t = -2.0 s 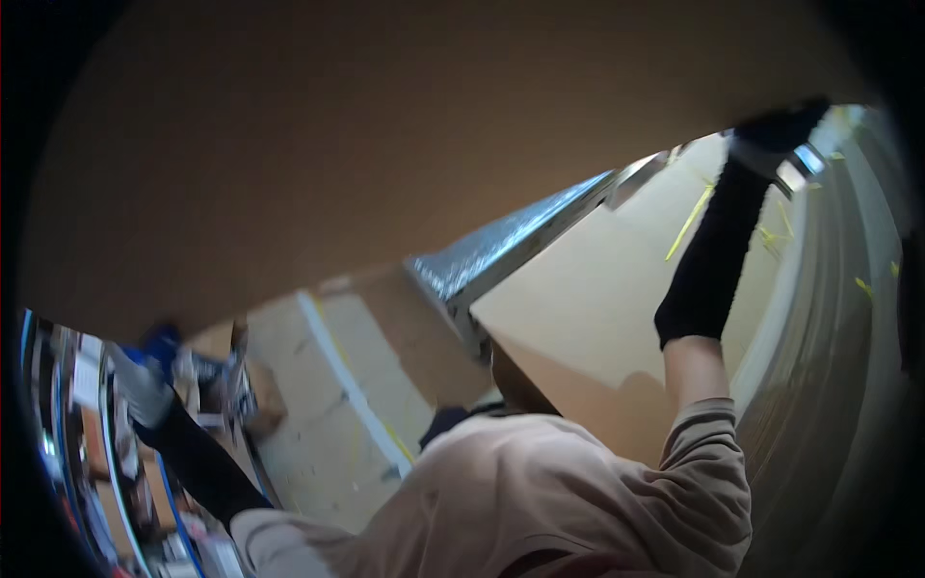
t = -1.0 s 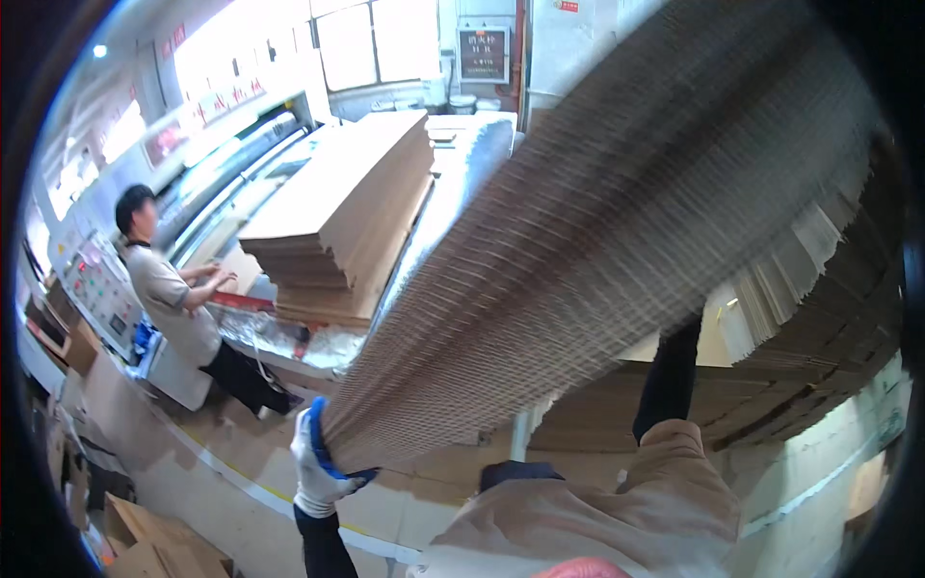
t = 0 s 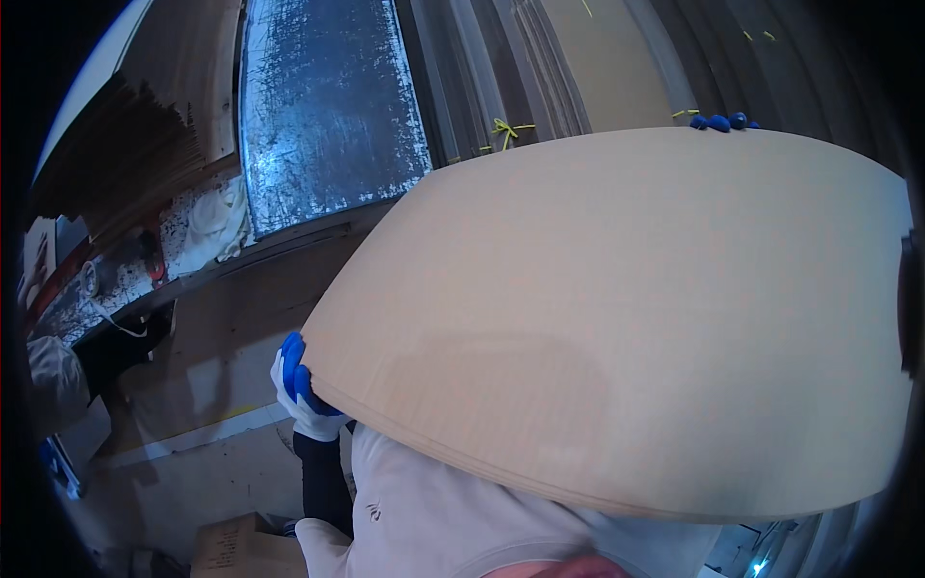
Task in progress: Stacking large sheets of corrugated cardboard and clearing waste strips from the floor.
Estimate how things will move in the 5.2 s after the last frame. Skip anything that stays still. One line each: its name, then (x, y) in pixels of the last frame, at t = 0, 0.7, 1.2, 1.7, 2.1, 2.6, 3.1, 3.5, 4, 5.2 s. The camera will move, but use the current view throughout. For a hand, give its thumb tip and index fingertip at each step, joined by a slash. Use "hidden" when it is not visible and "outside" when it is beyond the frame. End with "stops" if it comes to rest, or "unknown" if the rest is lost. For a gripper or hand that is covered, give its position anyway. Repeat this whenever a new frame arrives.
thick stack of corrugated cardboard sheets: (636, 311) (723, 123) (804, 205) (677, 141) (585, 53) outside hidden hidden hidden hidden
left hand: (357, 381)/(308, 353) (413, 190)/(382, 91) (533, 93)/(555, 54) (448, 141)/(463, 44) (321, 188)/(285, 66) (138, 244)/(116, 124) unknown
right hand: (773, 146)/(763, 120) (831, 235)/(832, 205) (862, 385)/(869, 352) unknown

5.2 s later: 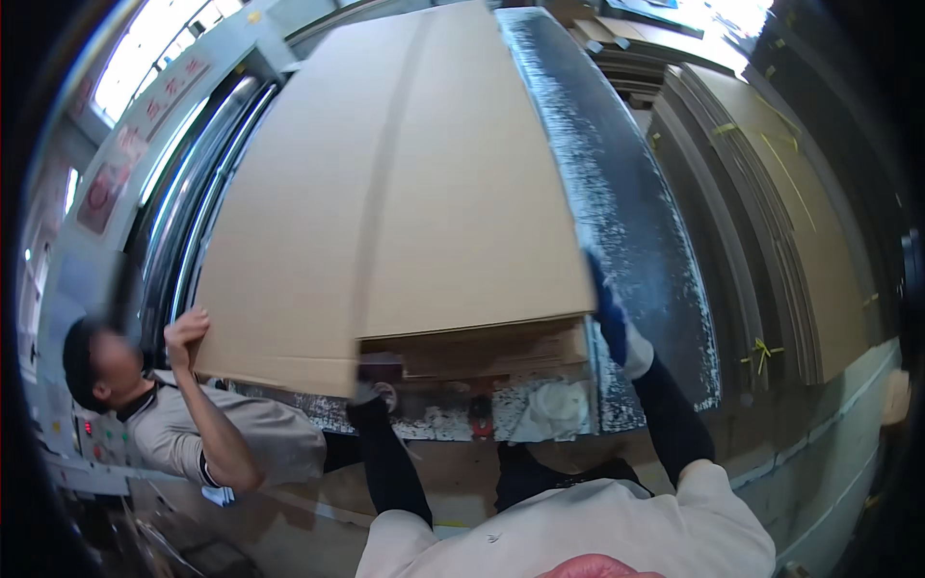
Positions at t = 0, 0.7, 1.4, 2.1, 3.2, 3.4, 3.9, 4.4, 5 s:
knotted yellow plastic strap: hidden hidden (497, 24) (497, 24) (489, 21) (497, 27) (555, 104) (592, 126) (720, 311)
left hand: (330, 344)/(321, 331) (645, 385)/(623, 367) (657, 379)/(631, 369) (637, 343)/(617, 326) (603, 222)/(582, 205) (601, 223)/(581, 205) (597, 226)/(577, 206) (586, 221)/(572, 198) (640, 352)/(626, 332)
right hand: (623, 303)/(602, 268) (804, 320)/(801, 299) (788, 336)/(783, 330) (600, 123)/(600, 129) (480, 32)/(479, 32) (495, 38)/(491, 42) (644, 153)/(639, 157) (685, 205)/(679, 204) (730, 346)/(724, 339)

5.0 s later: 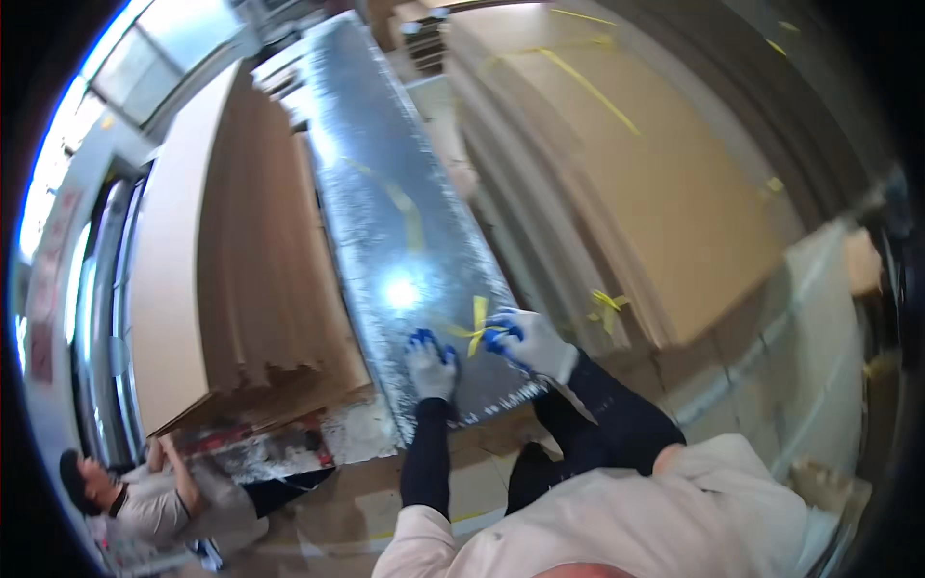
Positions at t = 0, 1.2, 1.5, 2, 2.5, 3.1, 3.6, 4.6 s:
knotted yellow plastic strap: (434, 311) (616, 272) (578, 170) (581, 160) (606, 245) (627, 475) (694, 460) (590, 525)
knotted yellow plastic strap: (542, 49) (542, 49) (542, 49) (560, 46) (486, 121) (559, 386) (635, 424) (627, 424)
left hand: (448, 349)/(424, 334) (557, 240)/(551, 231) (526, 69)/(499, 50) (497, 50)/(491, 53) (473, 216)/(484, 226) (513, 433)/(530, 411) (674, 482)/(668, 481) (636, 460)/(634, 465)
right hand: (502, 332)/(495, 324) (686, 229)/(680, 222) (695, 225)/(684, 227) (699, 229)/(686, 234) (698, 222)/(685, 220) (641, 431)/(637, 423) (729, 396)/(724, 388) unknown

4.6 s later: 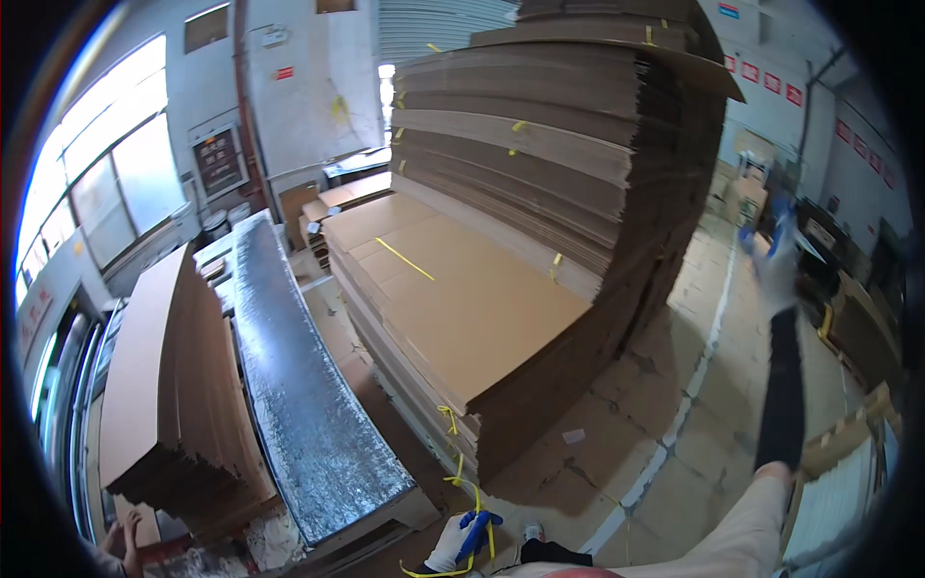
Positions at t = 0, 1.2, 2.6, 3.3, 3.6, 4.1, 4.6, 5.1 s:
knotted yellow plastic strap: (448, 569) (478, 507) (484, 453) (453, 539) (459, 449) (506, 539) (553, 471) (487, 534)
knotted yellow plastic strap: (462, 484) (488, 462) (523, 401) (458, 480) (421, 348) (520, 404) (481, 356) (417, 430)
thin bunch of cardboard sheets: (636, 52) (605, 36) (568, 156) (477, 386) (472, 344) (509, 295) (523, 301) (490, 360)
left hand: (488, 514)/(499, 523) (478, 498)/(488, 504) (498, 375)/(517, 380) (436, 452)/(449, 458) (448, 338)/(468, 341) (512, 459)/(527, 460) (550, 404)/(561, 399) (461, 460)/(473, 455)
right hand: (750, 230)/(777, 203) (760, 82)/(765, 77) (690, 288)/(679, 262) (547, 503)/(543, 472) (603, 398)/(606, 369) (692, 257)/(698, 237) (675, 263)/(673, 251) (623, 387)/(615, 380)

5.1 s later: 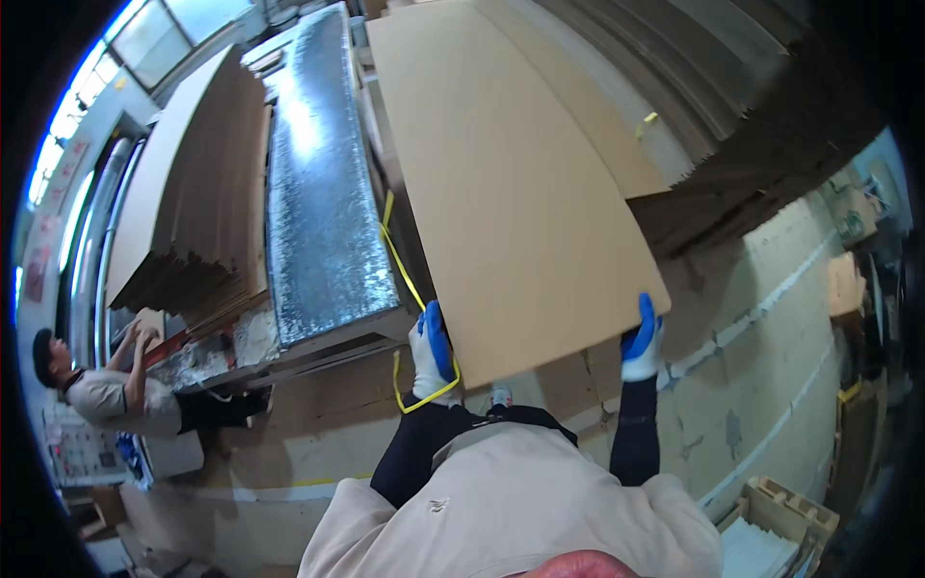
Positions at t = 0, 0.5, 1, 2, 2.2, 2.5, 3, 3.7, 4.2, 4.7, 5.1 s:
knotted yellow plastic strap: (434, 394) (439, 396) (428, 377) (187, 392) (130, 350) (167, 411) (250, 458) (225, 485) outside outside outside
knotted yellow plastic strap: (397, 253) (428, 291) (420, 250) (173, 275) (114, 266) (138, 306) (235, 378) (237, 446) (238, 541) outside outside
thin bunch of cardboard sheets: (506, 195) (515, 198) (532, 183) (161, 303) (124, 260) (116, 235) (95, 280) (95, 280) hidden hidden hidden
left hand: (438, 301)/(456, 298) (438, 302)/(444, 317) (437, 277)/(441, 300) (175, 295)/(173, 272) (114, 279)/(124, 285) (142, 354)/(150, 351) (250, 422)/(260, 425) (235, 465)/(247, 469) (252, 566)/(258, 565) outside outside
right hand: (654, 299)/(651, 284) (649, 271)/(652, 252) (637, 251)/(634, 235) (403, 297)/(412, 269) (270, 235)/(277, 212) (183, 190)/(191, 182) (172, 216)/(187, 201) (263, 449)/(267, 449) (249, 538)/(253, 538) outside outside

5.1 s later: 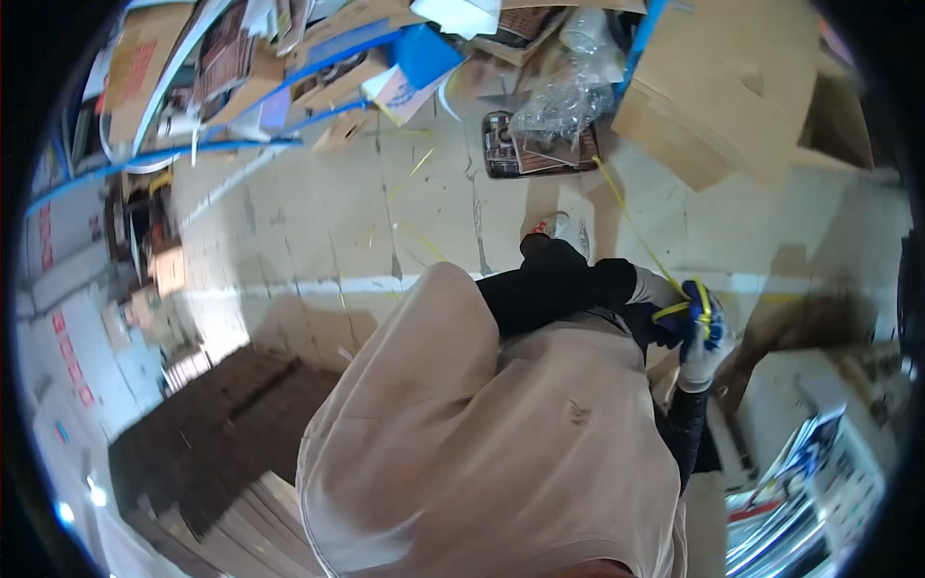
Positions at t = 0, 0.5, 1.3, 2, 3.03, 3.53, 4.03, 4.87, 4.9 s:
knotted yellow plastic strap: (694, 306) (722, 230) (400, 351) hidden hidden hidden hidden hidden hidden
knotted yellow plastic strap: (639, 231) (708, 232) (399, 327) hidden hidden hidden hidden hidden hidden
tangle of yellow plastic straps: (412, 238) (412, 238) (412, 238) (412, 238) (412, 238) (421, 294) (430, 289) (445, 310) (445, 310)
left hand: (681, 327)/(677, 330) (685, 233)/(687, 241) (398, 397)/(407, 388) (486, 321)/(491, 317) (488, 347)/(488, 353) (419, 294)/(422, 305) (426, 271)/(435, 293) (449, 307)/(454, 324) (448, 308)/(454, 323)
right hand: (696, 307)/(698, 287) (753, 216)/(741, 205) (442, 241)/(440, 230) (425, 109)/(433, 105) (361, 202)/(355, 195) (427, 323)/(424, 325) (450, 369)/(444, 380) (439, 351)/(436, 362) (443, 356)/(440, 368)

